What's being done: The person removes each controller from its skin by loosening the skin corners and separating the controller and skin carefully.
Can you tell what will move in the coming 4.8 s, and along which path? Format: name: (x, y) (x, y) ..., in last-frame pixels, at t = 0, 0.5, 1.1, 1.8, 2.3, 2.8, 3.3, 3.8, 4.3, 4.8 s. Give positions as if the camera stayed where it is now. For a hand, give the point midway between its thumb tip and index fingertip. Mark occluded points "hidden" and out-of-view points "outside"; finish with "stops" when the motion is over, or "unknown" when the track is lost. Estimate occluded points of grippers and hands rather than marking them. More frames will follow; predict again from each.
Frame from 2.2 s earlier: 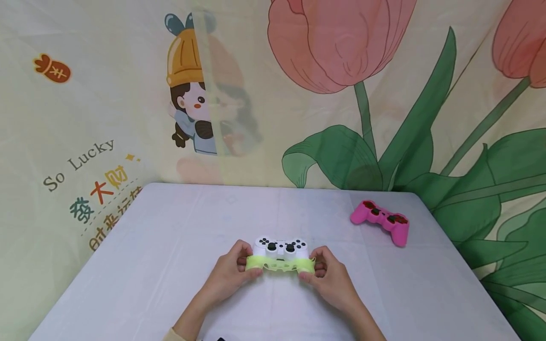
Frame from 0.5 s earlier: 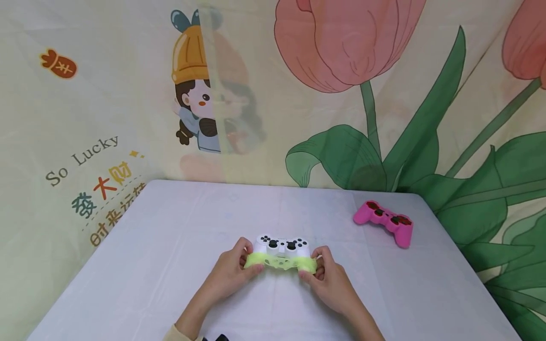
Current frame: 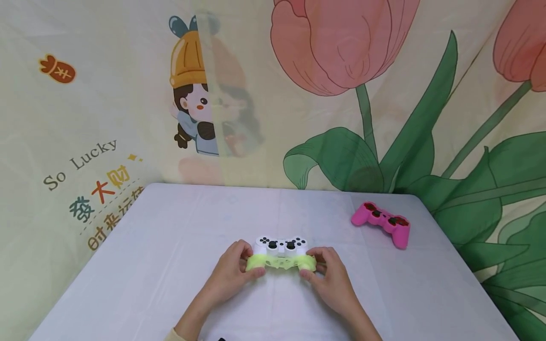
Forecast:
light green silicone controller skin: (282, 262) (281, 269) (281, 273) (281, 270) (283, 264) (283, 267) (283, 271) (284, 271) (284, 277) (283, 276)
right hand: (302, 266) (301, 272) (301, 277) (302, 272) (305, 269) (305, 272) (304, 270) (306, 270) (301, 269) (299, 271)

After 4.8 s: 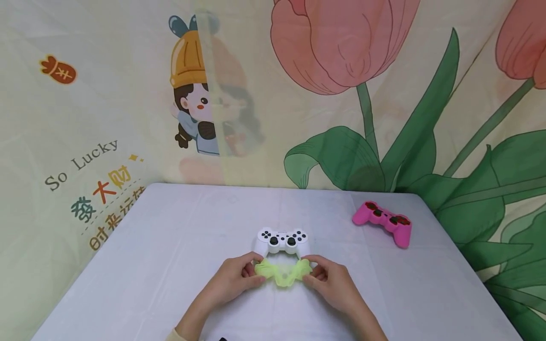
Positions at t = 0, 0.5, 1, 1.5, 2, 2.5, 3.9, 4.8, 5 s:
light green silicone controller skin: (284, 276) (282, 280) (282, 265) (281, 259) stops
left hand: (263, 274) (266, 275) (257, 260) (251, 259) (251, 254) (251, 252) (257, 250) stops
right hand: (300, 271) (296, 272) (304, 260) (307, 264) (307, 262) (305, 258) (305, 262) (306, 258) (306, 257)

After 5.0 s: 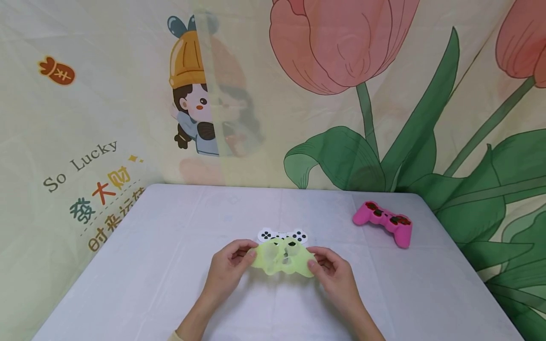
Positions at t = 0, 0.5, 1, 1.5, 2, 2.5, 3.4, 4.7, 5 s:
light green silicone controller skin: (283, 259) (283, 255) (283, 254) (280, 257) (276, 259) (254, 259) (206, 260) (199, 267) (199, 267)
left hand: (255, 251) (253, 247) (257, 249) (254, 249) (248, 249) (228, 247) (179, 251) (205, 235) (237, 235)
right hand: (306, 258) (306, 256) (308, 253) (303, 256) (300, 261) (280, 263) (229, 264) (267, 251) (299, 241)

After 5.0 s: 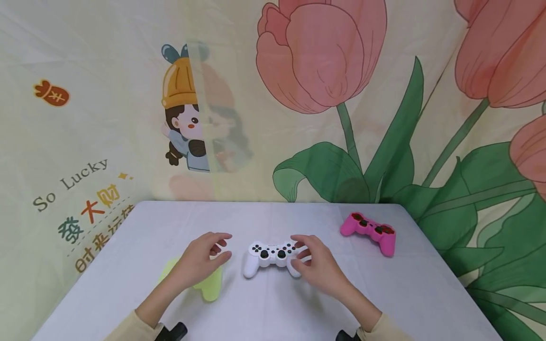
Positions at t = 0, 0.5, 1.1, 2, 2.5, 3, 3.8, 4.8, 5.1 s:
white game controller: (273, 254) (273, 254) (273, 254) (251, 236) (224, 229) (207, 230) stops
left hand: (228, 247) (254, 254) (257, 259) (234, 236) (209, 230) (194, 232) (190, 235) (253, 217) (298, 221)
right hand: (288, 251) (295, 256) (286, 258) (266, 241) (240, 234) (223, 236) (220, 236) (324, 226) (368, 229)

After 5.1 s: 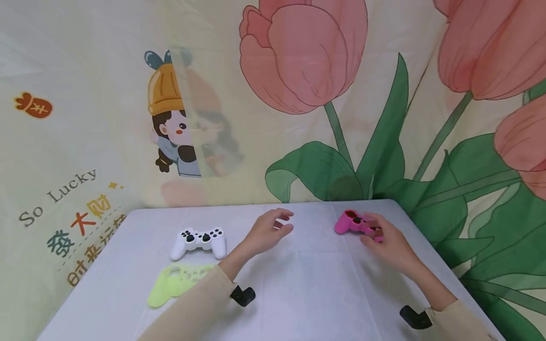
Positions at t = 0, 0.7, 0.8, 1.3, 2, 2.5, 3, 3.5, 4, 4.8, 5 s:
red game controller in pink skin: (360, 224) (360, 224) (365, 225) (364, 225) (346, 230) (314, 240) (289, 252) (277, 260) (276, 263) (276, 267) (275, 268)
left hand: (291, 222) (337, 217) (339, 216) (344, 216) (327, 218) (295, 231) (268, 244) (258, 253) stops
right hand: (361, 227) (390, 230) (390, 229) (385, 228) (367, 233) (334, 242) (309, 251) (297, 256) (295, 259) (290, 254) (290, 254)

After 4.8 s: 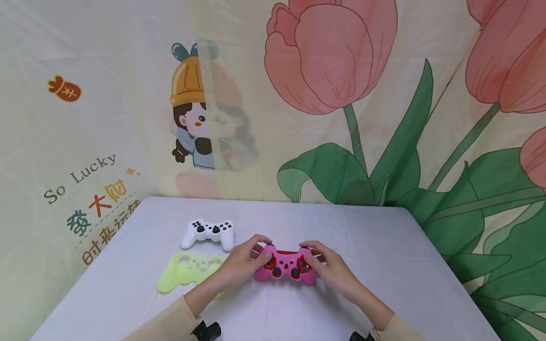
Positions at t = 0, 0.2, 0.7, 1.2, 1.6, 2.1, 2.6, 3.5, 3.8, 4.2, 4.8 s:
left hand: (270, 251) (270, 251) (269, 251) (267, 256) (269, 259) (271, 260) (270, 264) (269, 273) stops
right hand: (299, 253) (299, 254) (298, 253) (299, 261) (299, 263) (298, 263) (294, 263) (295, 274) (299, 268) stops

